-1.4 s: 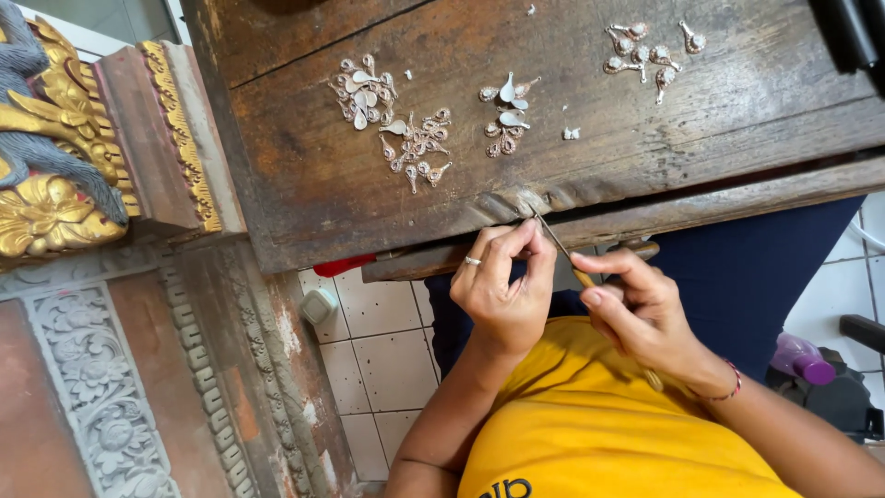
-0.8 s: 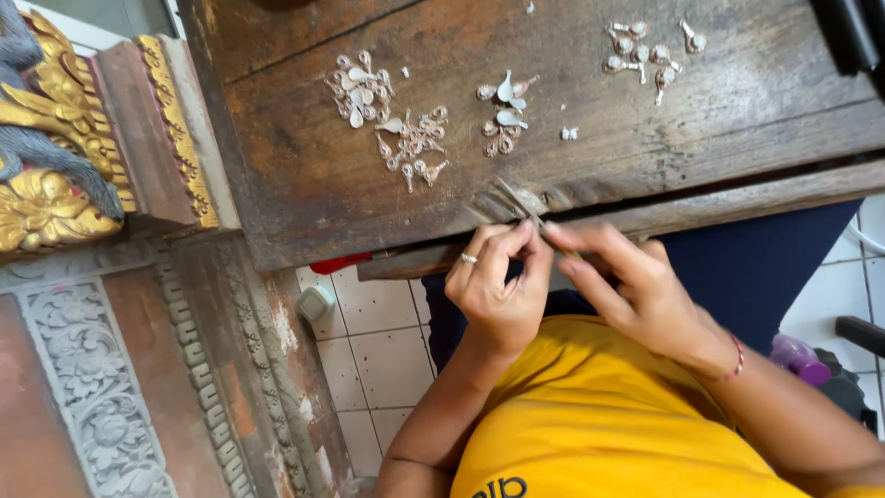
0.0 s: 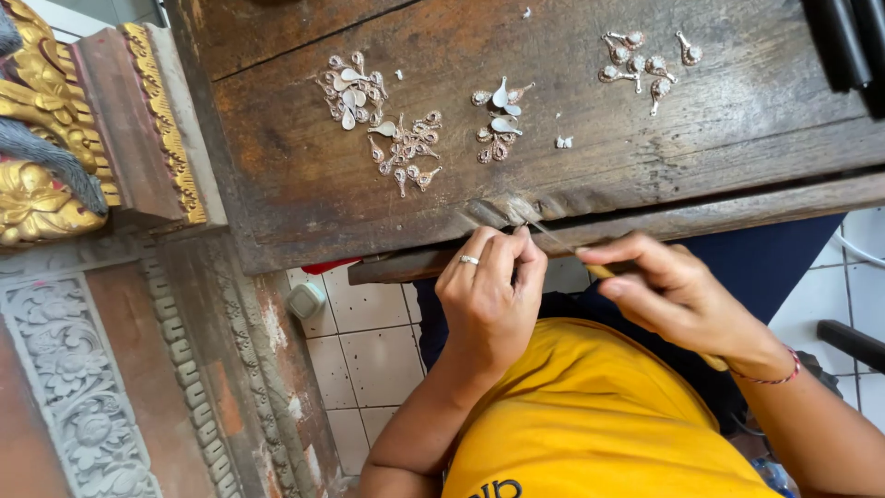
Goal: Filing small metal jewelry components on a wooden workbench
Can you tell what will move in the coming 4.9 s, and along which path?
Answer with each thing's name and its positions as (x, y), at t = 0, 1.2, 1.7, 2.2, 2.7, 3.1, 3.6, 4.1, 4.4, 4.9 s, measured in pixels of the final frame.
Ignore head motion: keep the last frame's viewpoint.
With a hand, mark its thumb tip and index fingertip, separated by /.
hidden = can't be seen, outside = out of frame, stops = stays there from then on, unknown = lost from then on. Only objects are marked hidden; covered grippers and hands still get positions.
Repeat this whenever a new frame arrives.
needle file with wooden handle: (606, 274) (619, 256) (593, 241) (603, 250) (615, 248) (603, 233) (604, 289) (592, 271) (580, 229) (586, 262)
small silver jewelry piece: (523, 228) (524, 244) (520, 248) (534, 265) (550, 262) (523, 235) (526, 224) stops
left hand: (515, 228)/(524, 248) (523, 255)/(526, 237) (519, 261)/(525, 254) (519, 272)/(537, 260) (546, 272)/(546, 248) (516, 251)/(514, 251) (519, 235)/(521, 251) (517, 232)/(518, 258) stops
right hand: (607, 290)/(583, 261) (613, 279)/(615, 233) (589, 261)/(577, 212) (569, 263)/(562, 243) (575, 258)/(570, 253) (566, 263)/(591, 192) (603, 314)/(591, 269) (595, 301)/(579, 259) (592, 247)/(571, 213) (597, 278)/(572, 249)

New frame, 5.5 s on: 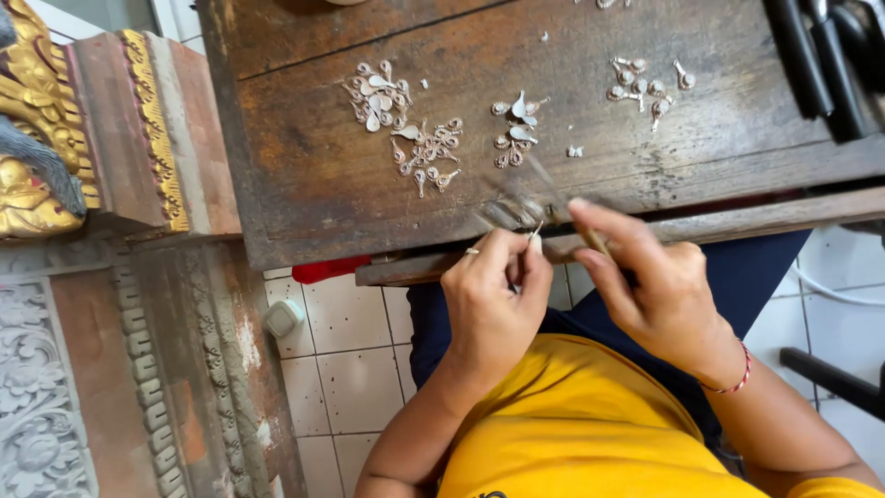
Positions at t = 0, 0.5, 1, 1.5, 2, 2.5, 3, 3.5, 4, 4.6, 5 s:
needle file with wooden handle: (592, 238) (631, 251) (630, 234) (633, 234) (634, 239) (637, 242) (622, 241) (612, 273) (604, 290) (585, 266) (642, 243)
small silver jewelry piece: (535, 232) (575, 271) (579, 259) (574, 256) (574, 259) (573, 263) (568, 258) (540, 226) (539, 225) (542, 224) (558, 240)
left hand: (533, 247)/(527, 264) (567, 282)/(573, 298) (576, 273)/(572, 262) (560, 268)/(568, 265) (561, 267)/(566, 266) (568, 273)/(564, 261) (563, 266)/(559, 264) (540, 236)/(535, 238) (537, 232)/(541, 239) (538, 230)/(535, 260) (552, 258)/(548, 264)
right hand: (588, 257)/(584, 209) (587, 264)/(581, 258) (595, 244)/(582, 248) (597, 245)/(588, 236) (592, 252)/(591, 247) (593, 254)/(592, 253) (585, 255)/(579, 247) (608, 292)/(609, 249) (601, 311)/(591, 273) (595, 288)/(573, 253) (614, 260)/(611, 218)

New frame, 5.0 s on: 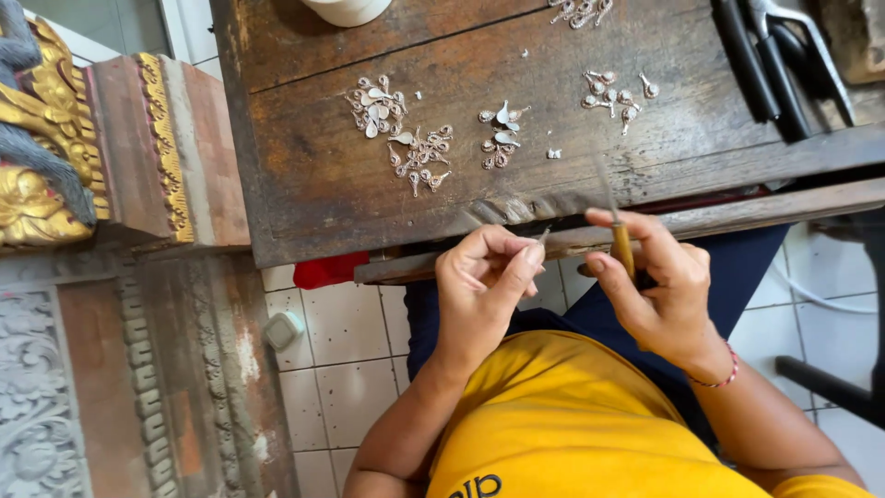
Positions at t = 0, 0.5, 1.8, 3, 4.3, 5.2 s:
needle file with wooden handle: (621, 239) (616, 246) (554, 250) (595, 236) (620, 258) (629, 252)
small silver jewelry piece: (543, 237) (563, 267) (521, 229) (537, 231) (563, 252) (567, 266)
left hand: (538, 254)/(534, 259) (548, 264)/(562, 274) (518, 238)/(520, 247) (536, 241)/(535, 257) (559, 254)/(568, 247) (569, 277)/(566, 260)
right hand: (596, 256)/(592, 217) (576, 257)/(571, 254) (562, 264)/(540, 240) (591, 249)/(586, 199) (581, 261)/(580, 257) (586, 257)/(586, 252)

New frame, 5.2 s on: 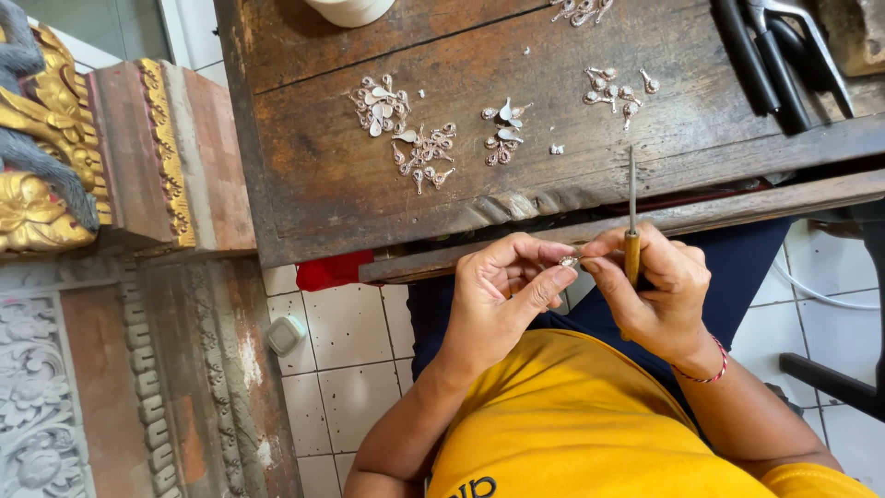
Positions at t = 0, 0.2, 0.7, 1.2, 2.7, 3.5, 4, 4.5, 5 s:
needle file with wooden handle: (632, 245) (632, 240) (624, 227) (590, 245) (604, 259) (576, 228) (575, 263) (577, 264) (579, 279)
small silver jewelry piece: (570, 260) (569, 255) (562, 237) (528, 227) (539, 267) (520, 228) (524, 215) stops
left hand: (572, 271)/(569, 254) (572, 266)/(569, 250) (561, 243)/(553, 230) (516, 221)/(508, 219) (534, 276)/(529, 265) (513, 234)/(512, 237) (517, 222)/(523, 229) (523, 226)/(522, 223) (521, 220)/(526, 233)
right hand: (589, 251)/(589, 246) (587, 247)/(589, 240) (583, 233)/(581, 228) (563, 237)/(553, 235) (559, 271)/(565, 267) (559, 249)/(567, 198) (578, 287)/(561, 255) (587, 282)/(569, 256) (587, 307)/(572, 268)

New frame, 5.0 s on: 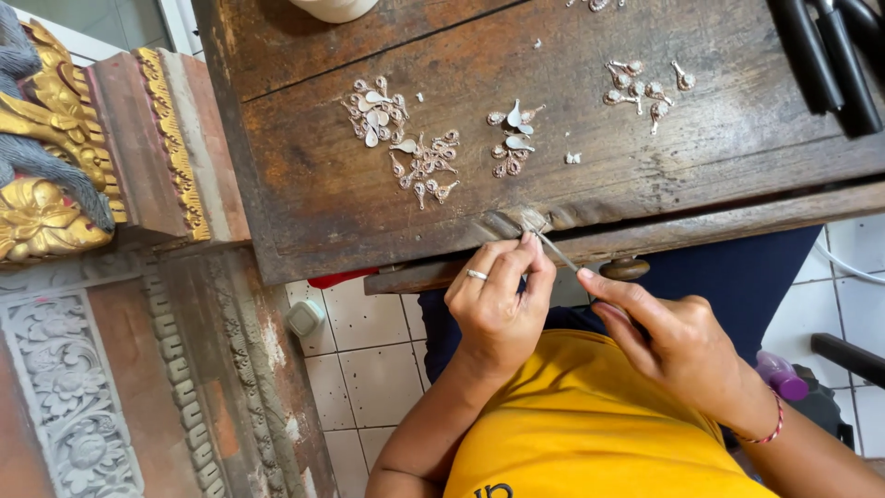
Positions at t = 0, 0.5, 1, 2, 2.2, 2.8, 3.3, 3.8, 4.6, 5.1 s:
needle file with wooden handle: (595, 289) (600, 282) (615, 260) (588, 279) (584, 270) (633, 266) (613, 240) (616, 285) (572, 253) (645, 250)
small silver jewelry piece: (532, 232) (534, 232) (535, 232) (531, 231) (535, 235) (573, 277) (564, 267) (536, 237) (535, 233) (575, 282)
left hand: (530, 237)/(535, 252) (529, 239)/(539, 240) (530, 232)/(530, 262) (527, 235)/(533, 252) (531, 236)/(531, 266) (560, 287)/(563, 281) (559, 278)/(554, 273) (536, 246)/(534, 248) (534, 241)/(538, 251) (569, 295)/(571, 289)
right hand: (603, 319)/(587, 279) (607, 317)/(592, 271) (618, 293)/(612, 246) (596, 315)/(578, 268) (598, 291)/(574, 260) (588, 277)/(580, 266) (577, 255)/(568, 256) (614, 308)/(601, 261) (588, 272)/(558, 242) (602, 269)/(593, 252)

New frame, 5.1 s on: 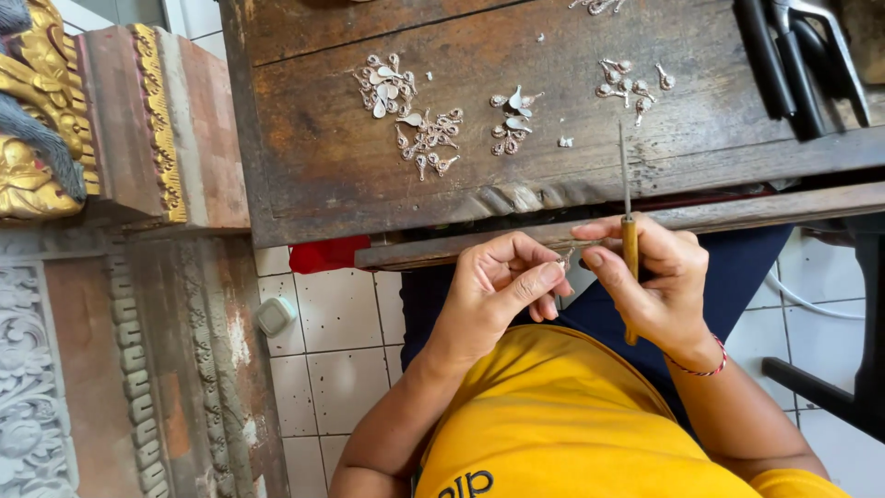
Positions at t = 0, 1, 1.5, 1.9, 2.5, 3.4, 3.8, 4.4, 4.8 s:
needle file with wooden handle: (629, 234) (634, 239) (631, 236) (639, 236) (621, 258) (593, 257) (608, 219) (599, 221) (602, 258)
small silver jewelry piece: (564, 260) (575, 244) (574, 248) (547, 230) (545, 221) (529, 214) (550, 229) (545, 243) (535, 212)
left hand: (557, 271)/(559, 268) (568, 249)/(572, 239) (570, 252)/(571, 243) (541, 236)/(547, 224) (539, 234)/(548, 214) (526, 223)/(530, 212) (542, 234)/(548, 229) (540, 250)/(536, 235) (527, 219)/(530, 218)
right hand: (588, 252)/(581, 235) (586, 244)/(592, 244) (595, 246)/(595, 247) (602, 242)/(602, 221) (606, 282)/(639, 220) (595, 286)/(588, 241) (608, 244)/(607, 190) (564, 237)/(561, 238) (595, 272)/(592, 223)

